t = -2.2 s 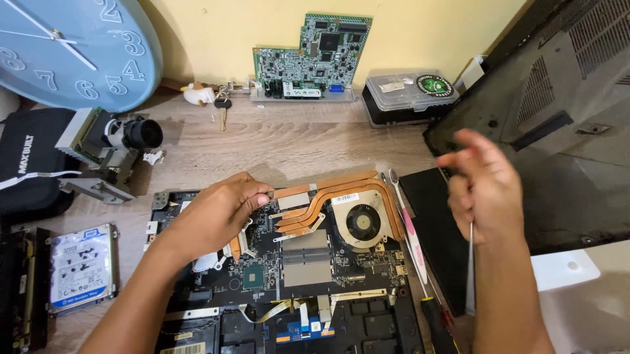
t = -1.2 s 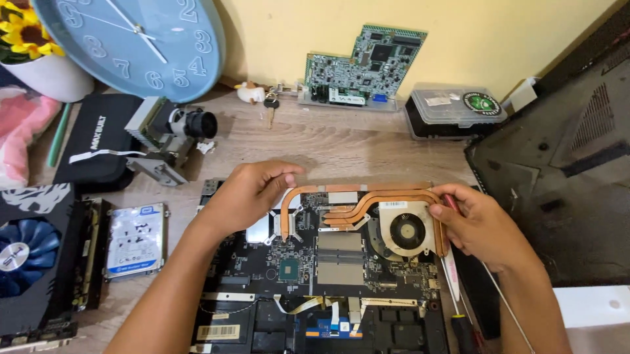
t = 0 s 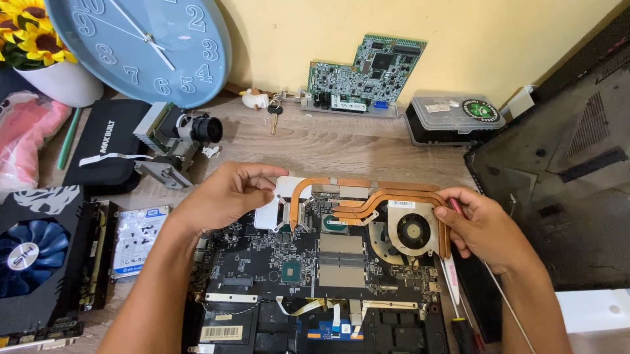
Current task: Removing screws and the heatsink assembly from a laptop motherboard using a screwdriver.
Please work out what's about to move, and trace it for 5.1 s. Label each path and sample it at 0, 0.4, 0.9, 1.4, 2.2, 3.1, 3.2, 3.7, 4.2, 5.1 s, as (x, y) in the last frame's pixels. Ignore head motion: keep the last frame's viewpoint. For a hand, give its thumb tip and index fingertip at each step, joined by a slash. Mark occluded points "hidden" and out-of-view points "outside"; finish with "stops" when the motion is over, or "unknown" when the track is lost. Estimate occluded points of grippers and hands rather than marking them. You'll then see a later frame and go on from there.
copper heatsink and fan assembly: (364, 205) (364, 206) (360, 193) (364, 192) (354, 197) (353, 197) (352, 197) (352, 198) (356, 199) (343, 141)
red-handled screwdriver: (489, 273) (489, 273) (488, 266) (489, 264) hidden (444, 263) (443, 261) (441, 258) (453, 259) (525, 269)
left hand: (273, 194)/(289, 176) (274, 196)/(289, 181) (271, 170)/(279, 159) (274, 164)/(278, 153) (282, 160)/(282, 194) (288, 162)/(278, 193) (287, 162)/(267, 193) (286, 161)/(277, 193) (286, 161)/(284, 190) (243, 130)/(264, 148)
right hand: (437, 211)/(434, 202) (436, 210)/(433, 204) (442, 204)/(439, 197) (445, 203)/(444, 198) (483, 249)/(446, 242) (413, 270)/(411, 258) (415, 271)/(412, 261) (414, 268)/(411, 261) (423, 272)/(421, 263) (470, 192)/(457, 182)

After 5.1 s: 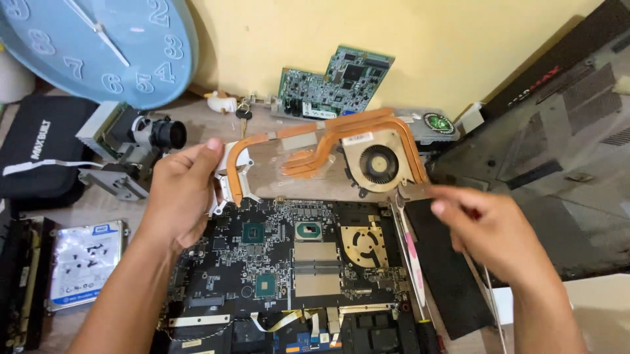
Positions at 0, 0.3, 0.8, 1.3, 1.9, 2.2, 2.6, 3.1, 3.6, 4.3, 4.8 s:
copper heatsink and fan assembly: (320, 152) (320, 158) (312, 148) (312, 148) (304, 147) stops
red-handled screwdriver: (486, 273) (463, 236) (427, 212) (414, 204) (394, 207) (389, 208) (398, 209) (496, 291) (472, 297) (435, 283) (435, 284)
left hand: (214, 140)/(237, 160) (218, 146)/(233, 154) (208, 148)/(222, 138) (216, 152)/(209, 136) (232, 159)/(226, 135) (237, 170)/(229, 142) (237, 173)/(229, 145) (269, 167)/(279, 138) (336, 250)/(353, 235) (352, 277)/(361, 270) (352, 274)/(362, 273)
right hand: (438, 203)/(425, 193) (416, 163)/(402, 164) (389, 157)/(385, 161) (379, 158)/(381, 163) (365, 157)/(370, 159) (367, 157)/(368, 160) (382, 154)/(380, 157) (482, 233)/(461, 201) (455, 254)/(451, 224) (422, 250)/(423, 214) (420, 249)/(423, 216)

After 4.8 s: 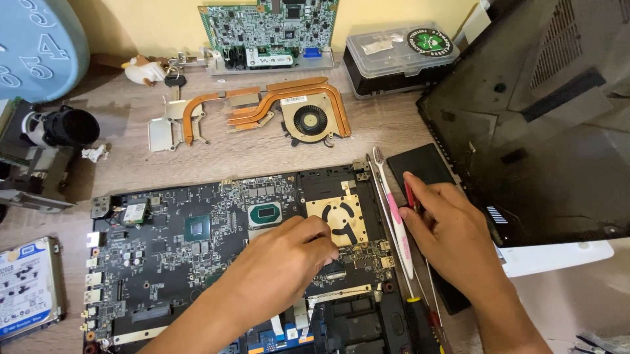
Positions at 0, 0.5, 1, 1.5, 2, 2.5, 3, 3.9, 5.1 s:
red-handled screwdriver: (426, 256) (425, 258) (431, 258) (464, 293) (496, 327) (466, 286) (403, 297) (383, 305) (363, 302)
left hand: (320, 259)/(333, 255) (332, 267)/(333, 258) (329, 260)/(331, 262) (332, 260)/(331, 259) (333, 264)/(333, 260) (334, 262)/(332, 261) (334, 263)/(332, 259) (332, 260)/(331, 262) (321, 257)/(332, 262)

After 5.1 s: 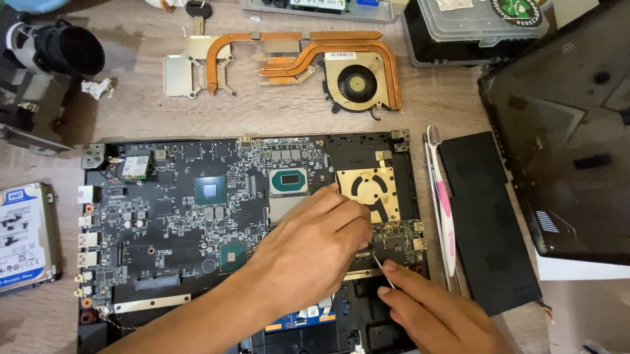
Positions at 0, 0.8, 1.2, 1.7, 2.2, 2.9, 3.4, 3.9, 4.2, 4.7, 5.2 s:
red-handled screwdriver: (392, 285) (383, 286) (379, 285) (379, 288) (474, 330) (469, 325) (457, 323) (528, 306) (518, 278) (475, 274) outside
black display cable with connector: hidden hidden hidden hidden hidden hidden hidden (342, 192) (281, 127) (268, 100) (260, 85)
left hand: (351, 235)/(363, 241) (348, 236)/(362, 241) (342, 235)/(360, 241) (343, 233)/(360, 239) (352, 247)/(364, 246) (357, 254)/(354, 262) (330, 236)/(350, 234) (338, 194)/(354, 190) (252, 121)/(269, 116) (218, 93)/(228, 95) (195, 79)/(207, 65)
right hand: (394, 322)/(378, 289) (388, 349)/(369, 294) (379, 331)/(365, 295) outside/(364, 299) (430, 298)/(399, 275) (431, 291)/(405, 276) (424, 286)/(399, 276) (496, 302)/(461, 262) (491, 206)/(472, 194) (485, 211)/(448, 177) (266, 107)/(262, 111)

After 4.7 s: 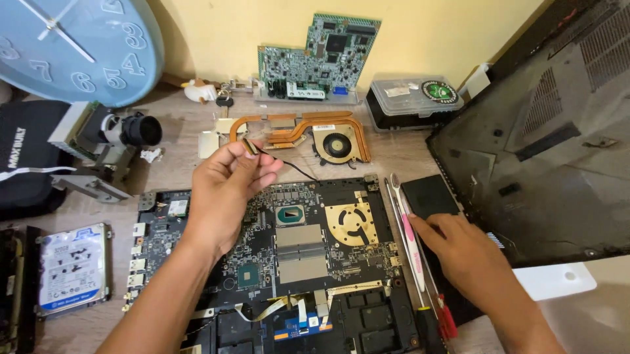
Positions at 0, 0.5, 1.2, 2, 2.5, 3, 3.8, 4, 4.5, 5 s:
red-handled screwdriver: (431, 275) (422, 315) stops
black display cable with connector: (282, 161) (276, 152) (306, 239) stops
left hand: (255, 155)/(261, 155) (245, 146)/(252, 138) (179, 175)/(198, 164) (141, 299)/(127, 270) (119, 294)/(124, 271) (124, 293)/(128, 272) (129, 291)/(127, 273) (123, 289)/(121, 273) (121, 289)/(120, 275) (109, 293)/(104, 280)
right hand: (445, 242)/(413, 215) (282, 165)/(279, 167) (360, 184)/(352, 172) (394, 257)/(397, 239) (393, 255)/(396, 247) (394, 254)/(396, 246) (397, 270)/(399, 254) (396, 270)/(399, 253) (407, 269)/(403, 250) (431, 292)/(429, 269)

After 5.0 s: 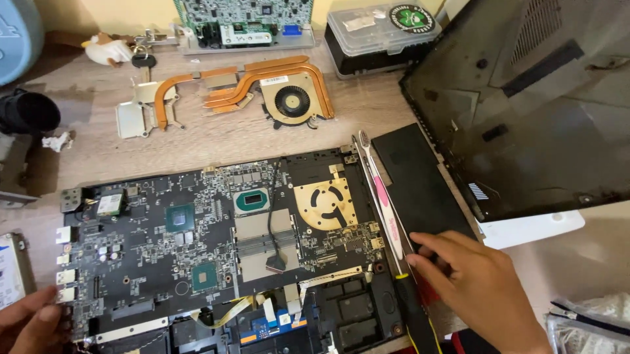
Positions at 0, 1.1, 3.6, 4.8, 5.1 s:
red-handled screwdriver: (413, 250) (419, 241) (420, 181) (127, 114) (126, 113)
left hand: (62, 303)/(56, 289) (63, 311)/(48, 293) outside/(71, 322) (62, 337)/(83, 318) (61, 339)/(81, 319)
right hand: (414, 263)/(412, 236) (425, 263)/(418, 232) (439, 177)/(421, 162) (88, 110)/(129, 144) (85, 109)/(128, 144)

